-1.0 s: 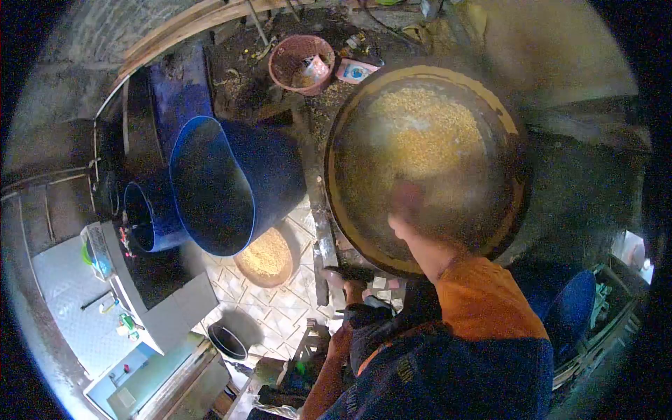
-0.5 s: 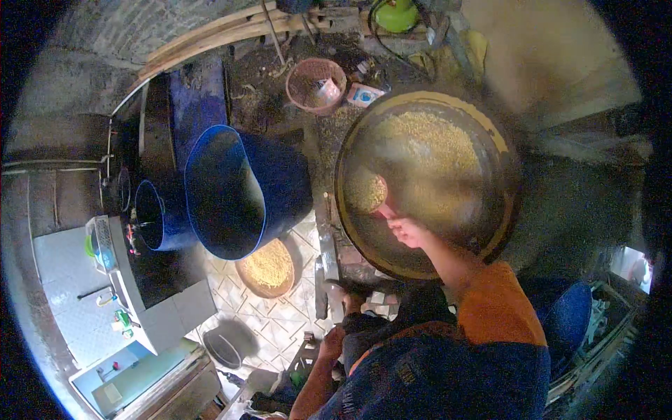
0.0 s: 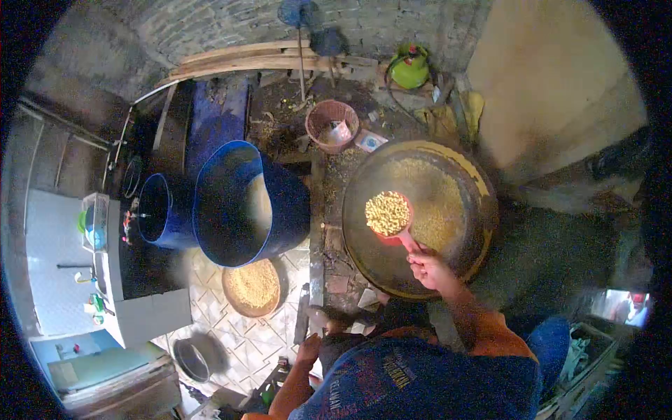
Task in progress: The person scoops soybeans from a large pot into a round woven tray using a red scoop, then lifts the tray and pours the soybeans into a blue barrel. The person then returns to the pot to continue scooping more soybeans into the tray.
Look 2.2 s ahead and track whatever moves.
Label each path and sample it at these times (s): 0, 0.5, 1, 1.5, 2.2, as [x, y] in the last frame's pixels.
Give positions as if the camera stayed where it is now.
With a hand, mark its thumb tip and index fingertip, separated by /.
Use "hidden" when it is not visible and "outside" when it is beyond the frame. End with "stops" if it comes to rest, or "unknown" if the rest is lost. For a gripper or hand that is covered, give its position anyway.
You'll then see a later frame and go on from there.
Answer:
red plastic scoop: [390, 217] [293, 259] [210, 305] [180, 290] [165, 279]
left hand: [320, 343]/[319, 334] [303, 345]/[305, 341] [269, 373]/[271, 370] [278, 379]/[282, 376] [278, 373]/[282, 371]
right hand: [412, 254]/[409, 243] [331, 291]/[326, 277] [220, 309]/[221, 306] [196, 300]/[196, 295] [196, 300]/[184, 292]

